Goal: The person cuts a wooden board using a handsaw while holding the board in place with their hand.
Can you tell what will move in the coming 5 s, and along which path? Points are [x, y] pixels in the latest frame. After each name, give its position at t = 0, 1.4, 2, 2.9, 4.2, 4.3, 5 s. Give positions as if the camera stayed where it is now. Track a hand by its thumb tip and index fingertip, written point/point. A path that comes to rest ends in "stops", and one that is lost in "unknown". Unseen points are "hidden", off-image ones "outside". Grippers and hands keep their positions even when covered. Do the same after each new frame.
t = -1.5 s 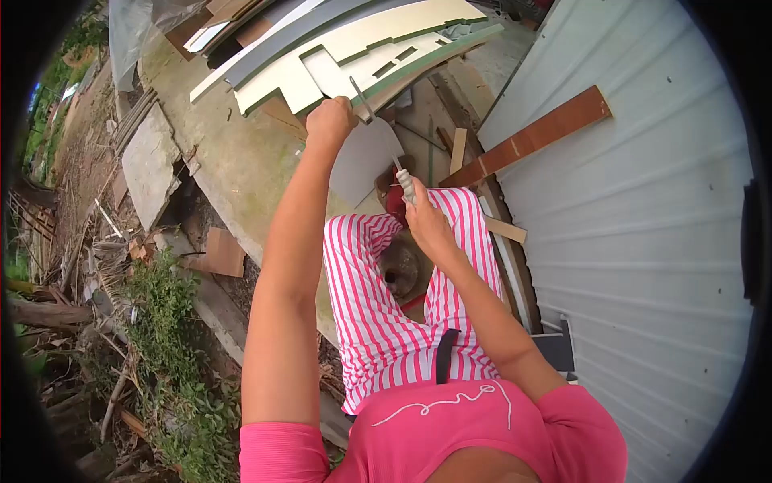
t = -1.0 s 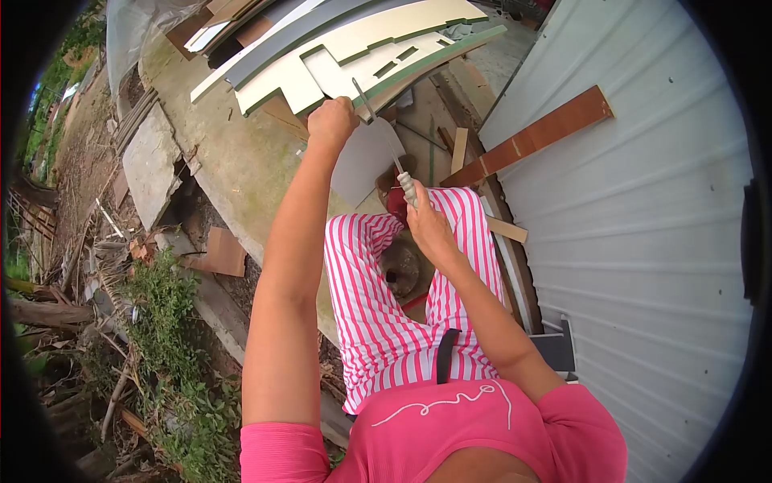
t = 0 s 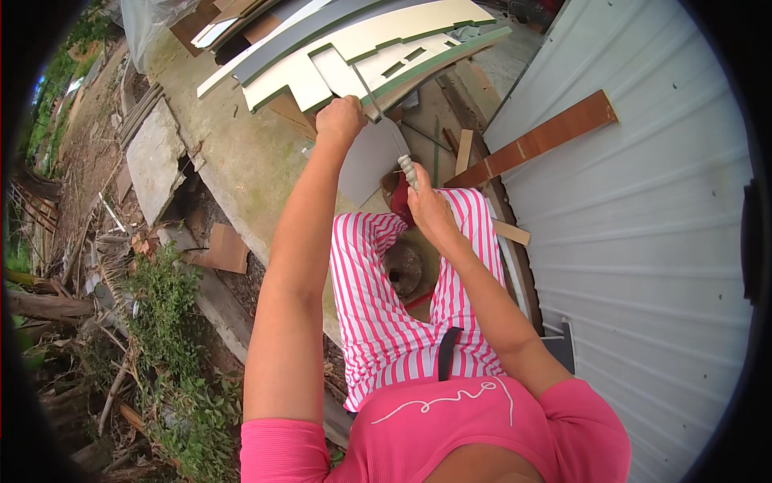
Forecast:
handsaw with a wrapped pale handle: [390, 130] [405, 162] [406, 160] [397, 141] [407, 162] [406, 157] [401, 144]
right hand: [411, 191]/[416, 163] [424, 225]/[431, 205] [426, 225]/[434, 206] [417, 205]/[422, 190] [425, 224]/[432, 207] [425, 222]/[431, 204] [424, 208]/[429, 187]

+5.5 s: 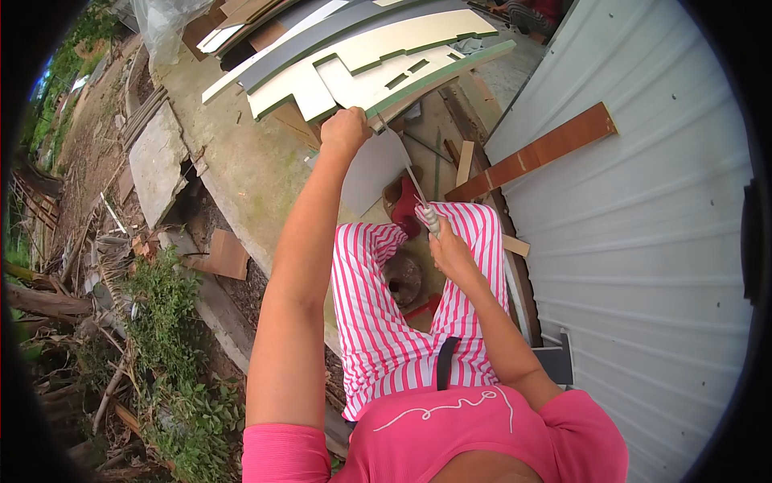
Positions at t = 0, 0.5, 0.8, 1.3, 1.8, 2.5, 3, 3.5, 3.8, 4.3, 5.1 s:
handsaw with a wrapped pale handle: [413, 178] [411, 181] [411, 183] [414, 147] [400, 144] [384, 119] [381, 112] [408, 163] [385, 117] [371, 99] [400, 152]
right hand: [431, 237]/[435, 221] [438, 244]/[443, 224] [444, 248]/[453, 218] [436, 213]/[439, 178] [422, 206]/[423, 171] [409, 172]/[406, 138] [402, 162]/[399, 129] [432, 222]/[430, 189] [413, 170]/[409, 137] [393, 147]/[389, 115] [423, 212]/[424, 178]

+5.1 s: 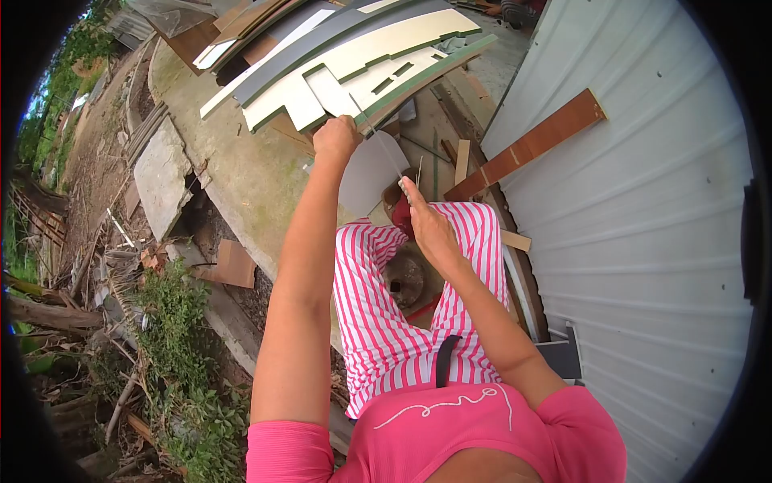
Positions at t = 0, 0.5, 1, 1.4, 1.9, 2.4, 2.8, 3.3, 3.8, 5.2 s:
handsaw with a wrapped pale handle: [386, 153] [388, 156] [388, 157] [388, 156] [377, 136] [358, 110] [371, 133] [388, 150] [363, 116] [383, 145]
right hand: [412, 210]/[410, 177] [416, 216]/[413, 184] [413, 215]/[413, 181] [413, 215]/[412, 182] [407, 191]/[403, 158] [385, 155]/[380, 124] [401, 189]/[397, 155] [418, 204]/[413, 170] [390, 165]/[386, 132] [412, 203]/[409, 169]

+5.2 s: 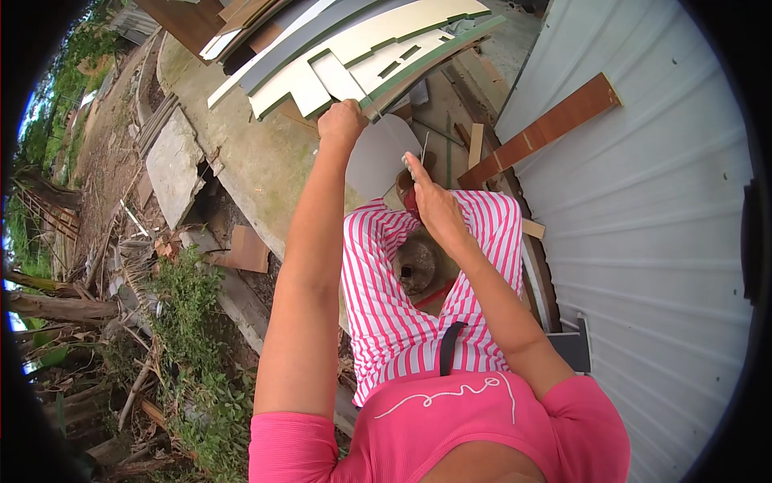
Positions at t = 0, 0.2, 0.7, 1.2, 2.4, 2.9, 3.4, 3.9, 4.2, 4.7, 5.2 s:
handsaw with a wrapped pale handle: [387, 129] [397, 144] [371, 105] [396, 144] [386, 120] [356, 98] [383, 138] [357, 105] [391, 147] [354, 100] [385, 134]
right hand: [418, 189]/[415, 154] [424, 204]/[423, 169] [401, 160]/[396, 126] [419, 198]/[418, 163] [414, 179]/[411, 144] [388, 144]/[382, 113] [416, 195]/[408, 159] [390, 152]/[383, 120] [426, 202]/[421, 167] [385, 146]/[378, 113] [421, 190]/[415, 155]

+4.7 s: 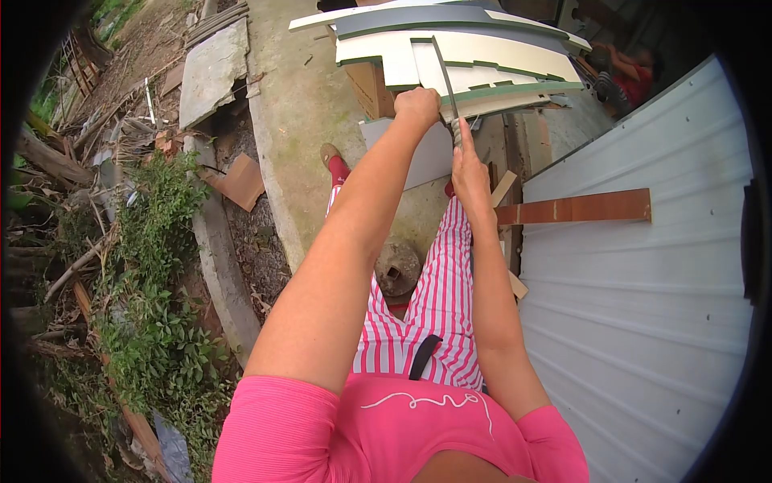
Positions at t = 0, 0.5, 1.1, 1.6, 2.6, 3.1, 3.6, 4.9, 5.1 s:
handsaw with a wrapped pale handle: [452, 99] [463, 144] [458, 131] [463, 155] [458, 132] [459, 132] [459, 133] [455, 118] [461, 150]
right hand: [457, 154]/[466, 123] [468, 209]/[479, 177] [462, 195]/[474, 163] [465, 220]/[477, 188] [459, 193]/[474, 162] [459, 193]/[473, 162] [459, 193]/[474, 163] [459, 176]/[473, 144] [462, 212]/[477, 180]

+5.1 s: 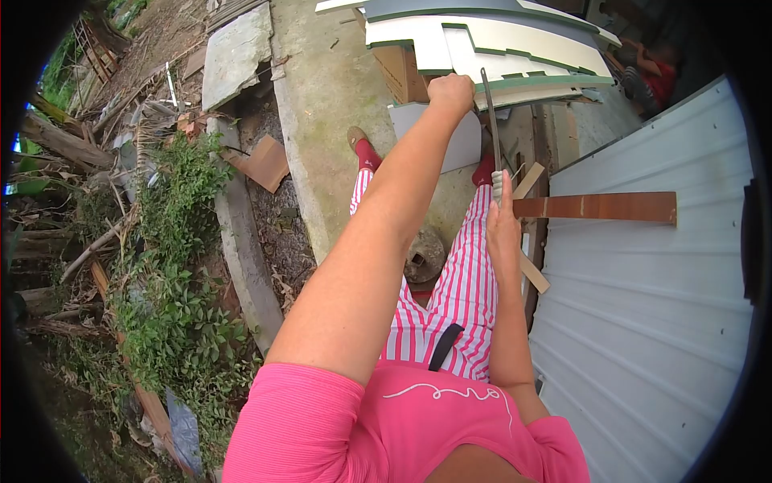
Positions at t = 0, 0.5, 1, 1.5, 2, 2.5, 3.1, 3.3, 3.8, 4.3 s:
handsaw with a wrapped pale handle: [495, 139] [485, 87] [496, 146] [486, 90] [495, 147] [488, 93] [497, 135] [489, 96] [492, 125] [491, 108]
right hand: [494, 202]/[511, 170] [491, 140]/[502, 107] [494, 210]/[509, 178] [493, 145]/[504, 112] [494, 213]/[509, 180] [492, 151]/[504, 118] [497, 202]/[512, 168] [493, 154]/[505, 121] [492, 192]/[505, 160] [494, 169]/[508, 136]

